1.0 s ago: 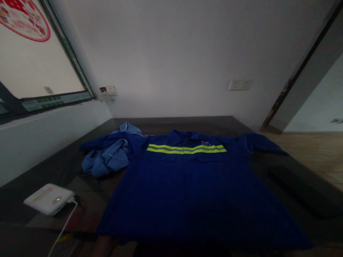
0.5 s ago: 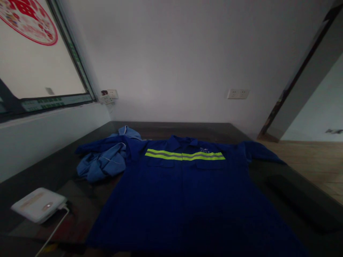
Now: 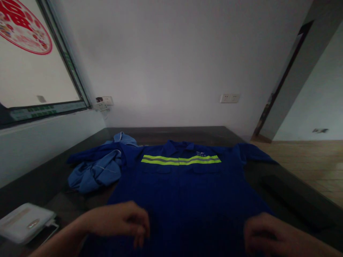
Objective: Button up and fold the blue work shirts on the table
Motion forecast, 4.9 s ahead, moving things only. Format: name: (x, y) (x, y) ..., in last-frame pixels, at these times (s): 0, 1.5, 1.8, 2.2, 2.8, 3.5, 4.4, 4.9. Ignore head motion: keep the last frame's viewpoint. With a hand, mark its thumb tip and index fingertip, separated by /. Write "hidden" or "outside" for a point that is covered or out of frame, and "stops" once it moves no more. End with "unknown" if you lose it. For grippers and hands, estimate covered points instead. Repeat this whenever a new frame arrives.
left hand: (145, 236)/(145, 240) (169, 141)/(169, 140) (168, 137)/(168, 138) (169, 139)/(169, 137) (170, 138)/(170, 139) (170, 136)/(169, 139) (169, 141)/(169, 139) (172, 144)/(172, 140)
right hand: (248, 245)/(251, 253) (188, 143)/(188, 140) (189, 143)/(188, 140) (188, 141)/(187, 140) (187, 140)/(187, 140) (190, 143)/(191, 141) (190, 143)/(189, 140) (190, 143)/(186, 141)

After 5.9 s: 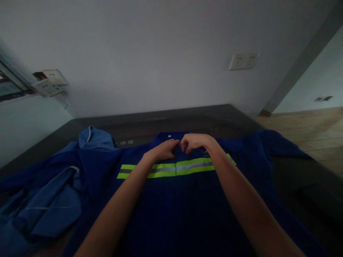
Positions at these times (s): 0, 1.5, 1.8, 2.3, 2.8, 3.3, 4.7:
left hand: (174, 157)/(179, 150) (171, 161)/(173, 160) (172, 162)/(173, 158) (170, 163)/(171, 159) (171, 159)/(172, 156) (152, 137)/(154, 133) (140, 141)/(138, 142)
right hand: (187, 154)/(183, 153) (181, 162)/(179, 158) (180, 163)/(178, 158) (178, 163)/(179, 158) (175, 165)/(177, 156) (168, 141)/(170, 140) (159, 137)/(157, 130)

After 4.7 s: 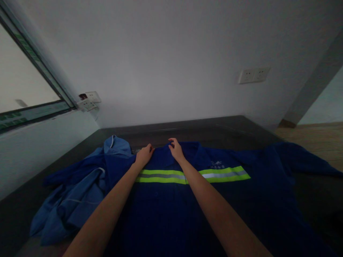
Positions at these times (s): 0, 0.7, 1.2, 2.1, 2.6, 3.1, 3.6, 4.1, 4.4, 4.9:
left hand: (154, 149)/(152, 150) (171, 149)/(171, 145) (175, 153)/(168, 145) (175, 154)/(166, 147) (174, 155)/(171, 148) (175, 155)/(171, 146) (170, 150)/(168, 142) (202, 148)/(198, 144) (202, 149)/(198, 145) (178, 148)/(179, 144)
right hand: (171, 146)/(169, 140) (175, 127)/(172, 123) (179, 144)/(177, 145) (170, 145)/(170, 141) (170, 143)/(169, 143) (169, 140)/(170, 141) (207, 136)/(204, 135) (207, 150)/(204, 149) (207, 151)/(204, 150) (207, 148)/(204, 144)

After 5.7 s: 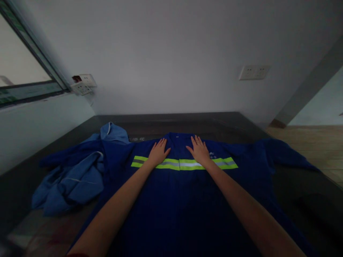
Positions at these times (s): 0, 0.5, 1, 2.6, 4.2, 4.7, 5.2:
dark blue work shirt with reflective stripe: (180, 193) (180, 193) (180, 186) (178, 188) (180, 186) (173, 193) (147, 217)
left hand: (170, 148)/(167, 140) (144, 141)/(148, 135) (48, 169)/(57, 160) (52, 167)/(63, 159) outside unknown
right hand: (187, 145)/(192, 137) (185, 147)/(186, 139) (149, 155)/(148, 147) (146, 159)/(148, 151) (148, 160)/(149, 151) (134, 165)/(130, 158) (113, 167)/(125, 149)

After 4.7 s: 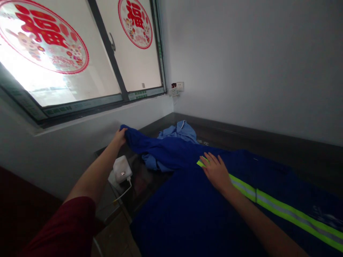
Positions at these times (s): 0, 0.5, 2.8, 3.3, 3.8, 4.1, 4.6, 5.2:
dark blue work shirt with reflective stripe: (244, 224) (255, 246) (258, 229) (241, 216) (226, 209) (226, 211) (226, 210) (232, 217)
right hand: (203, 166)/(200, 157) (186, 158)/(196, 147) unknown

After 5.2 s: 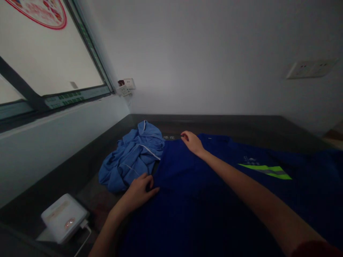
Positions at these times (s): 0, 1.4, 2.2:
dark blue work shirt with reflective stripe: (210, 196) (225, 198) (225, 198)
left hand: (157, 187)/(152, 189) (184, 164)/(184, 153) (183, 159)/(183, 150)
right hand: (183, 138)/(182, 137) (329, 232)/(293, 208) (286, 223)/(271, 202)

